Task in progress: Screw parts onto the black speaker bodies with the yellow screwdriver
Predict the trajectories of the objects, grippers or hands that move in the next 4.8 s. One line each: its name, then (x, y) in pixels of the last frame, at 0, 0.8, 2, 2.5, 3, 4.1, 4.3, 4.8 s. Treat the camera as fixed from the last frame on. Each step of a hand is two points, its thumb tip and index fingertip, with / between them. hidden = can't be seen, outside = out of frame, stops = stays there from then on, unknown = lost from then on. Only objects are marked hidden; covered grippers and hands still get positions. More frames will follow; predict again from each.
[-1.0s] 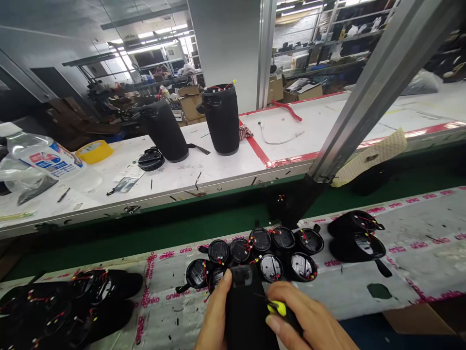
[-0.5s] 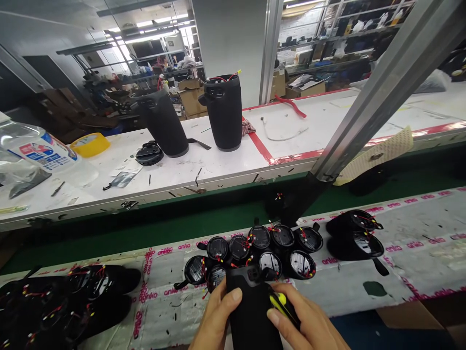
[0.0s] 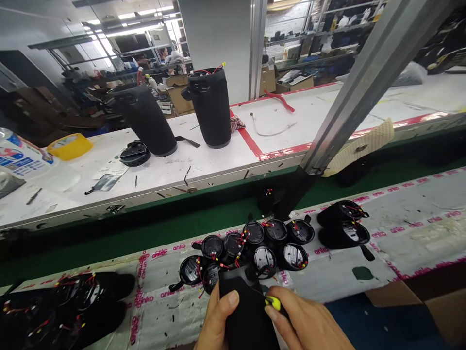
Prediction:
yellow and black screwdriver: (272, 302) (266, 303) (278, 284) (277, 294) (282, 296) (294, 271) (285, 287) (280, 295)
left hand: (234, 291)/(240, 272) (237, 296)/(228, 265) (243, 289)/(229, 267) (259, 306)/(253, 266) (268, 306)/(250, 264) (257, 298)/(244, 267) (257, 295)/(244, 263) (264, 297)/(242, 262)
right hand: (273, 308)/(267, 304) (270, 305)/(263, 307) (276, 303)/(265, 282) (285, 292)/(270, 293) (304, 295)/(282, 295) (290, 277)/(282, 277) (281, 286)/(283, 290) (278, 291)/(279, 299)

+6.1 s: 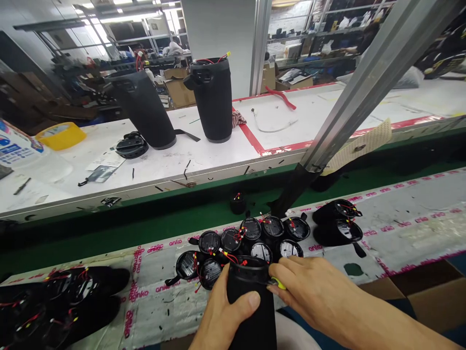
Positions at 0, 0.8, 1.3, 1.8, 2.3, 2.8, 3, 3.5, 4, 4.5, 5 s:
black cylindrical speaker body: (251, 304) (248, 306) (251, 304) (249, 303) (248, 305) (246, 303) (245, 302) (245, 305) (246, 306) (245, 304) (239, 301)
yellow and black screwdriver: (279, 284) (276, 290) (288, 290) (278, 286) (274, 289) (276, 278) (271, 284) (272, 288) (271, 287) (270, 284) (269, 276)
left hand: (258, 293)/(254, 262) (257, 293)/(238, 263) (261, 292)/(248, 260) (252, 286)/(229, 258) (251, 289)/(231, 260) (249, 286)/(232, 257) (246, 286)/(234, 255) (254, 289)/(235, 256) (253, 290)/(230, 259) (241, 284)/(230, 256) (238, 286)/(232, 256)
right hand: (272, 281)/(279, 291) (272, 285)/(281, 297) (280, 286)/(276, 287) (273, 283)/(278, 295) (285, 287)/(281, 301) (270, 277)/(269, 284) (267, 285)/(271, 292) (270, 286)/(270, 294) (281, 288)/(282, 304) (268, 284)/(272, 292) (264, 280)/(265, 285)

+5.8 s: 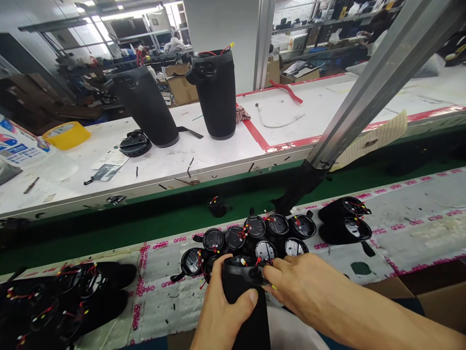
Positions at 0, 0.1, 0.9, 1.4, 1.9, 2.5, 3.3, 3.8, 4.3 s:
black cylindrical speaker body: (245, 303) (246, 304) (246, 301) (238, 298) (237, 297) (234, 297) (238, 294) hidden hidden
yellow and black screwdriver: (268, 283) (269, 284) (280, 268) (264, 285) (262, 286) (260, 289) (283, 287) hidden hidden
left hand: (251, 287)/(234, 257) (253, 289)/(235, 258) (242, 275)/(235, 253) (238, 275)/(220, 252) (239, 275)/(219, 254) (236, 279)/(213, 258) (231, 275)/(215, 253) unknown
right hand: (272, 284)/(276, 292) (274, 285)/(277, 293) (273, 271)/(271, 276) (264, 282)/(264, 293) (261, 283)/(261, 291) (262, 289)/(262, 293) (269, 289)/(259, 269) (296, 287)/(288, 264) (307, 293)/(314, 295)

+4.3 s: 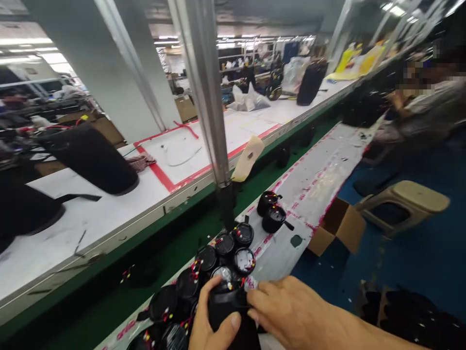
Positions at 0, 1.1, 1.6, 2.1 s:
black cylindrical speaker body: hidden (222, 337) (217, 343) (216, 345)
right hand: (249, 315)/(252, 314) (266, 319)/(255, 331) (259, 324)/(246, 329) (241, 317)/(237, 321)

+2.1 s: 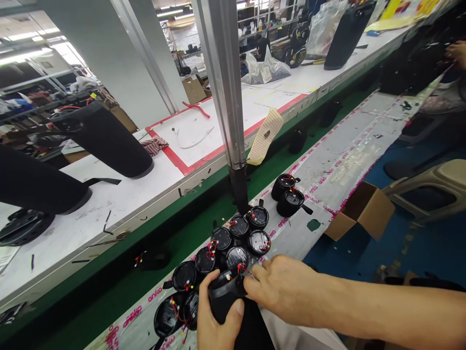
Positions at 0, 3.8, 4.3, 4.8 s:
black cylindrical speaker body: (237, 311) hidden (266, 231) (266, 231)

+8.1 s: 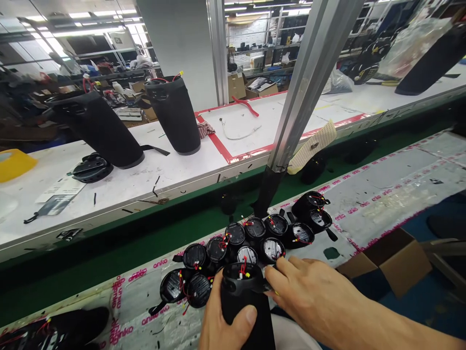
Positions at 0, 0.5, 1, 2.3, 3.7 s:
yellow and black screwdriver: (270, 289) (265, 287) (265, 287) (271, 273) (275, 290)
left hand: (251, 298)/(235, 266) (244, 298)/(229, 269) (246, 300)/(229, 267) (231, 289)/(233, 267) (249, 299)/(240, 264)
right hand: (267, 286)/(272, 287) (266, 286)/(273, 290) (267, 288)/(271, 290) (263, 275)/(270, 277) (262, 291)/(271, 285)

